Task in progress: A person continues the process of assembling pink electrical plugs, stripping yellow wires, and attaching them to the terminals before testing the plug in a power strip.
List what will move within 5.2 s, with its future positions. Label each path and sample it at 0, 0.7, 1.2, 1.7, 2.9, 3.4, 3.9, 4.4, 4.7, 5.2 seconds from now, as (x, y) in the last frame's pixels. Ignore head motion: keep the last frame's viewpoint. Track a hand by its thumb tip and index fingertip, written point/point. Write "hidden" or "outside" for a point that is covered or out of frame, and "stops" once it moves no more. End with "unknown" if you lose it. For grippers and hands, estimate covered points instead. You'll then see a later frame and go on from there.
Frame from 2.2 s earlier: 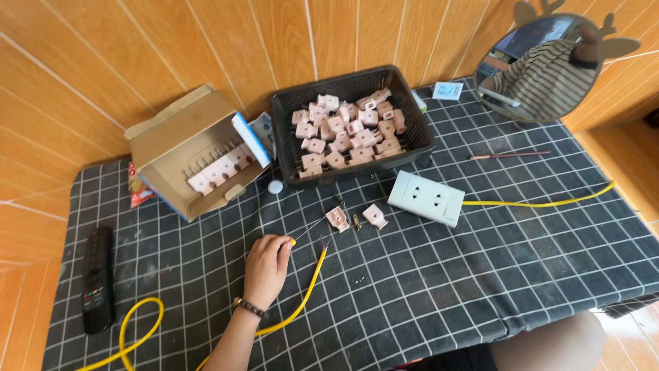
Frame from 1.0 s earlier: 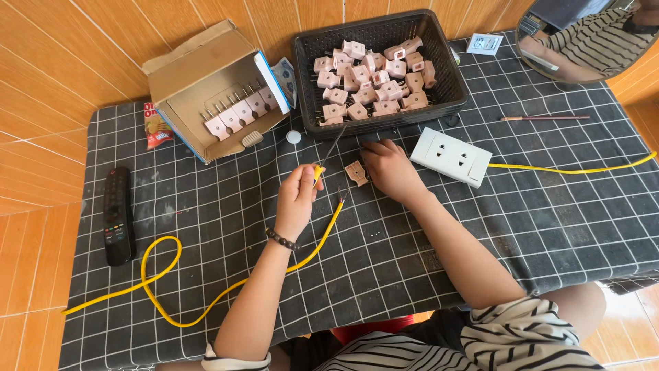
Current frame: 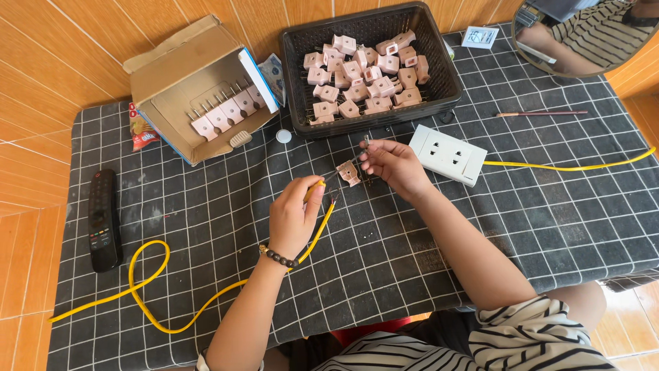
yellow-handled screwdriver: (321, 183) (322, 177) (324, 177) (325, 179) (328, 179) (327, 181) (317, 179) (294, 179) (296, 187) (296, 189)
left hand: (320, 185)/(321, 179) (321, 189)/(320, 176) (319, 190)/(320, 177) (307, 182)/(314, 181) (313, 184)/(312, 168) (310, 183)/(315, 176) (306, 179)/(305, 172) (287, 180)/(286, 174) (290, 190)/(290, 183) (335, 222)/(326, 224)

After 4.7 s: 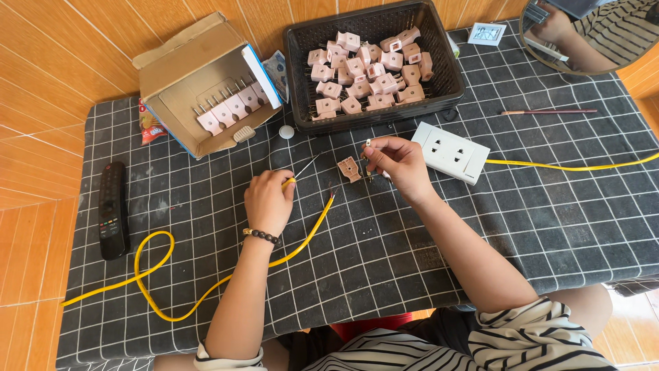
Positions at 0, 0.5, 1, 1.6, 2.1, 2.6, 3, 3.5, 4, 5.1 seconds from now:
metal plug prong: (367, 147) (366, 148) (354, 164) (345, 177) (343, 181) (354, 172) (354, 170) (362, 160) stops
left hand: (292, 185)/(291, 178) (335, 217)/(326, 220) (345, 199)/(344, 192) (344, 196)/(347, 196) (342, 195)/(346, 195) (318, 185)/(316, 177) (289, 180)/(295, 169) (307, 184)/(305, 177) (293, 173)/(300, 182) (304, 179)/(305, 179)
right hand: (365, 151)/(365, 147) (365, 152)/(364, 149) (356, 164)/(357, 162) (350, 174)/(347, 171) (349, 180)/(348, 175) (355, 170)/(354, 167) (355, 166)/(354, 163) (362, 160)/(360, 156) stops

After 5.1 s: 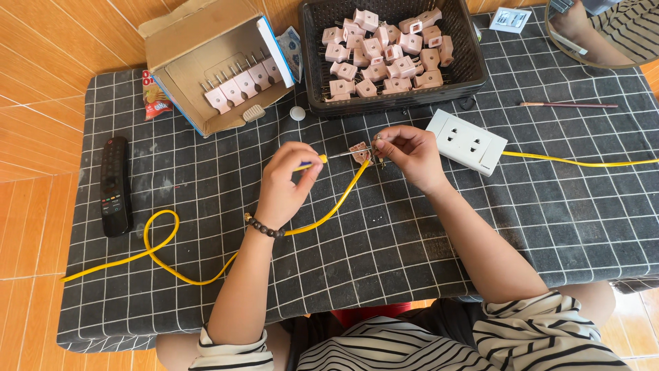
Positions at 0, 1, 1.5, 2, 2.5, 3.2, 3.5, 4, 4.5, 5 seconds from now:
yellow-handled screwdriver: (322, 159) (341, 158) (343, 166) (335, 167) (333, 175) (350, 190) (351, 189) (348, 186) (354, 187) (358, 191)
metal plug prong: (374, 144) (377, 143) (378, 144) (381, 137) (381, 137) (374, 133) (371, 131) (365, 125) (371, 132) (378, 137)
left hand: (318, 161)/(320, 161) (321, 166)/(335, 165) (323, 171)/(339, 174) (326, 169)/(331, 159) (344, 178)/(336, 165) (348, 192)/(345, 182) (347, 189)/(345, 180) (344, 185)/(341, 176) (349, 190)/(346, 181) (352, 193)/(351, 185)
right hand: (376, 143)/(377, 139) (377, 140)/(378, 138) (379, 143)/(378, 143) (381, 134)/(379, 133) (381, 134)/(378, 134) (384, 135)/(379, 137) (389, 137)/(384, 131) (393, 149)/(392, 145) (381, 169)/(389, 162) (379, 154)/(382, 154)

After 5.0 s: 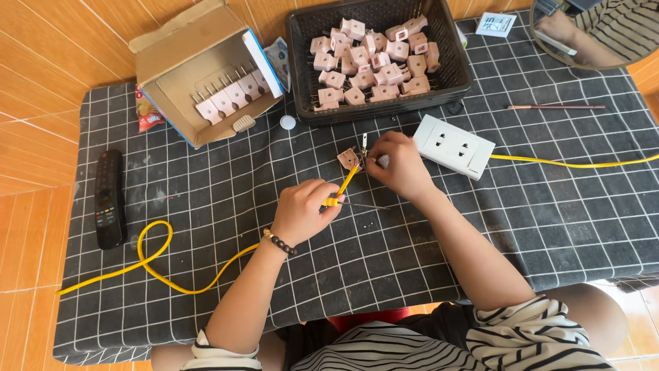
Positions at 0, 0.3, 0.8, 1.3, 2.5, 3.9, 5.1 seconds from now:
yellow-handled screwdriver: (334, 202) (335, 209) (344, 218) (343, 216) (341, 217) (330, 180) (320, 174)
metal plug prong: (364, 143) (372, 155) (387, 167) (383, 167) (381, 172) (371, 177) (371, 177)
metal plug prong: (367, 162) (375, 134) (380, 136) (378, 146) (367, 168) (373, 148) (374, 141)
left hand: (340, 200)/(339, 192) (343, 205)/(342, 199) (350, 215)/(349, 208) (349, 214)/(349, 207) (348, 215)/(348, 208) (332, 186)/(331, 173) (319, 179)/(322, 167)
right hand: (367, 160)/(370, 160) (381, 137)/(375, 139) (382, 137)/(375, 135) (381, 147)/(375, 142) (372, 167)/(367, 161) (378, 143)/(376, 140) (376, 144)/(375, 139)

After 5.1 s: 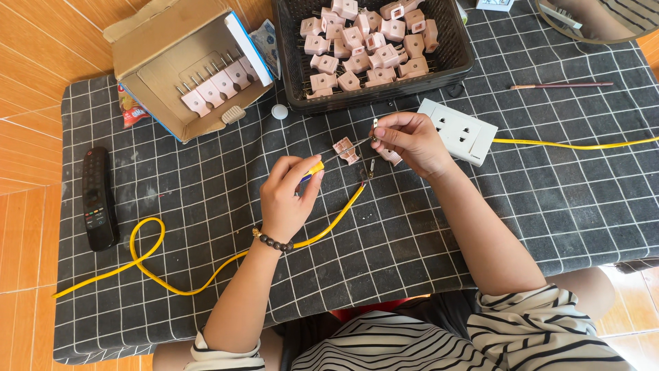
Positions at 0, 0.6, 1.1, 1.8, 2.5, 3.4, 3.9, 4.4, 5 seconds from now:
left hand: (318, 172)/(320, 159) (315, 169)/(317, 157) (315, 167)/(321, 160) (311, 166)/(308, 149) (320, 168)/(315, 150) (324, 173)/(319, 159) (320, 174)/(319, 163) (317, 174)/(318, 165) (306, 168)/(317, 159)

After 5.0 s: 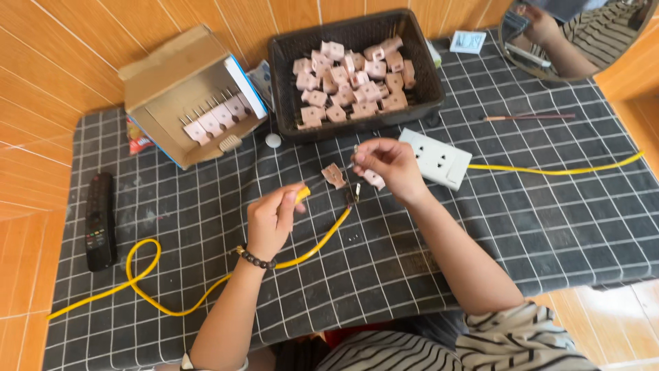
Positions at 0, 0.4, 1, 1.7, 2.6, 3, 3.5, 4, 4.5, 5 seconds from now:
yellow-handled screwdriver: (305, 192) (299, 191) (301, 189) (277, 178) (277, 192) stops
metal plug prong: (355, 155) (350, 159) (353, 156) (360, 148) (359, 149) (359, 148) (364, 147) (348, 170) (343, 182) (341, 187)
left hand: (293, 193)/(304, 184) (286, 189)/(293, 184) (295, 192)/(298, 184) (279, 182)/(275, 172) (335, 232)/(345, 213) (331, 235)/(340, 210) (336, 223)/(343, 207) (334, 218)/(348, 204) (331, 216)/(338, 199) (334, 218)/(338, 203)
right hand: (355, 155)/(354, 151) (349, 159)/(350, 156) (353, 159)/(353, 155) (359, 150)/(360, 148) (359, 152)/(359, 150) (359, 151)/(359, 148) (365, 147)/(363, 144) (351, 168)/(347, 164) (347, 185)/(342, 176) (347, 190)/(342, 182)

